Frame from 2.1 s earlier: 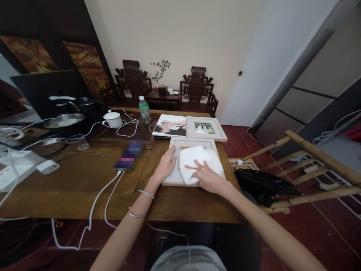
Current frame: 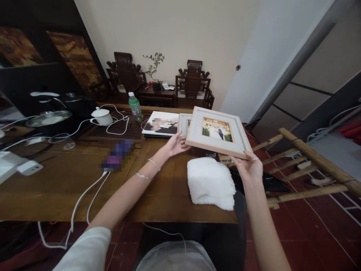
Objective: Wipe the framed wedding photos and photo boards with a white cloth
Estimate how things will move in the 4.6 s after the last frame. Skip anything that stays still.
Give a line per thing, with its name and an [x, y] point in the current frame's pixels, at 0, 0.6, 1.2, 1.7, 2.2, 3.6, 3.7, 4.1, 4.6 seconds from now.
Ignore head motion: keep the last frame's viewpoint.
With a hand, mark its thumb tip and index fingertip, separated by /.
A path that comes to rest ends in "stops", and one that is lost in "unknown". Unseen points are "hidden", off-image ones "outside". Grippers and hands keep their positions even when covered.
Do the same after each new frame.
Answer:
white cloth: [211, 183] [211, 183] [211, 183] [211, 183] [211, 183] [210, 181] [210, 179] [235, 188] [251, 179]
wood-framed wedding photo: [217, 131] [215, 129] [198, 121] stops
white wedding portrait photo board: [162, 123] [162, 123] [162, 123] [162, 123] [162, 123] [162, 122] [161, 122] [151, 115] [155, 152]
left hand: [183, 130]/[190, 135] [186, 134]/[187, 134] [186, 135]/[187, 137] [186, 136]/[188, 137] [184, 131]/[187, 136] [160, 127]/[156, 128] [160, 127]/[153, 127] [146, 121]/[140, 119] [128, 153]/[126, 149]
right hand: [244, 153]/[247, 150] [239, 146]/[243, 145] [218, 130]/[220, 128] [217, 132]/[218, 130] [216, 130]/[216, 131] [196, 194]/[197, 197] [202, 190]/[201, 195] [241, 177]/[246, 186] [252, 170]/[261, 165]

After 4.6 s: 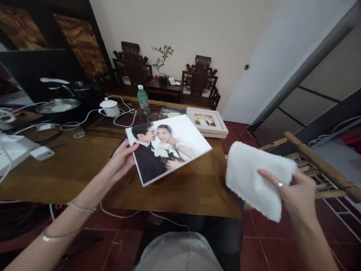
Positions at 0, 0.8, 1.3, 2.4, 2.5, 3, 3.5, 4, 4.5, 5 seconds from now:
white cloth: [257, 178] [213, 165] [213, 164] [214, 163] [214, 163] [209, 148] [208, 148] [211, 166] [206, 141] [211, 169]
white wedding portrait photo board: [168, 147] [185, 160] stops
left hand: [140, 146]/[138, 141] [169, 148]/[164, 151] [175, 152]/[168, 150] [177, 153]/[177, 145] stops
right hand: [260, 170]/[269, 166] [216, 184]/[208, 185] [214, 183]/[206, 183] [213, 183]/[206, 182] [214, 182]/[207, 180] [208, 163]/[199, 155] [208, 162]/[199, 155] [216, 186]/[203, 182] [210, 149]/[202, 146] [218, 186]/[205, 182]

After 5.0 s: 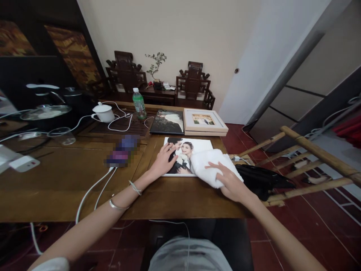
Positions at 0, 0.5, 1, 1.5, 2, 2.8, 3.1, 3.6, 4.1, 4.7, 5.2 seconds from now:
white cloth: [215, 168] [208, 143] [214, 166] [209, 143] [214, 168] [216, 168] [209, 165] [200, 141] [201, 169] [195, 143] [204, 168]
right hand: [225, 185]/[211, 182] [213, 153]/[204, 150] [223, 183]/[211, 180] [213, 153]/[204, 148] [223, 187]/[211, 183] [224, 187]/[211, 184] [216, 182]/[204, 180] [199, 150]/[190, 148] [205, 187]/[192, 183] [194, 152]/[186, 150] [211, 187]/[198, 183]

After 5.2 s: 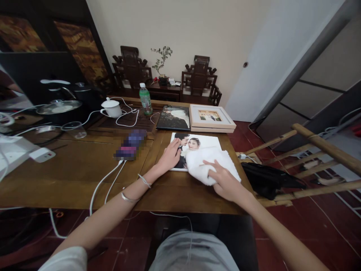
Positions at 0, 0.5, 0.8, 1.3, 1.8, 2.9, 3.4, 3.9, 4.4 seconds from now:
white cloth: [211, 165] [196, 149] [203, 166] [198, 136] [207, 137] [212, 137] [222, 169] [217, 139] [222, 166]
left hand: [180, 149]/[182, 142] [177, 141]/[180, 135] [180, 144]/[182, 138] [184, 151]/[187, 144] stops
right hand: [218, 184]/[205, 180] [194, 163]/[182, 162] [213, 182]/[200, 185] [196, 141]/[187, 141] [209, 140]/[201, 140] [214, 142]/[206, 141] [232, 191]/[218, 188] [220, 145]/[211, 144] [231, 185]/[218, 184]

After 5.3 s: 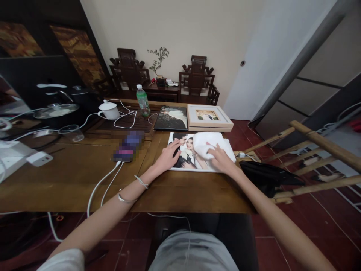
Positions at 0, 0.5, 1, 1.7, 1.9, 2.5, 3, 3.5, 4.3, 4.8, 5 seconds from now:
white cloth: [213, 147] [209, 158] [204, 137] [201, 144] [200, 135] [203, 166] [191, 148] [213, 146] [211, 136] [224, 170] [220, 157]
right hand: [216, 159]/[204, 156] [215, 172]/[203, 172] [205, 144]/[196, 144] [202, 152]/[194, 154] [199, 141]/[192, 141] [208, 181]/[196, 181] [189, 161]/[179, 161] [215, 156]/[206, 156] [212, 141]/[206, 141] [236, 192]/[224, 191] [227, 171]/[216, 170]

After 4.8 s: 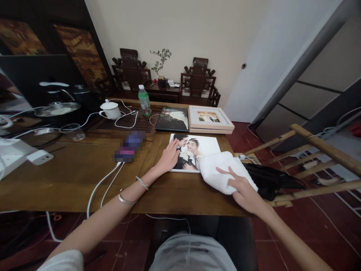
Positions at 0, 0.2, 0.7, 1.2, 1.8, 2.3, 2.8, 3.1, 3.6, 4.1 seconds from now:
white cloth: [226, 172] [221, 159] [217, 145] [216, 162] [213, 144] [209, 160] [202, 138] [207, 168] [198, 139] [202, 160]
right hand: [237, 195]/[225, 194] [228, 173]/[217, 172] [220, 156]/[211, 154] [227, 176]/[219, 179] [215, 155]/[205, 153] [216, 174]/[206, 176] [202, 146]/[195, 146] [214, 185]/[199, 184] [199, 147]/[192, 148] [208, 176]/[195, 175]

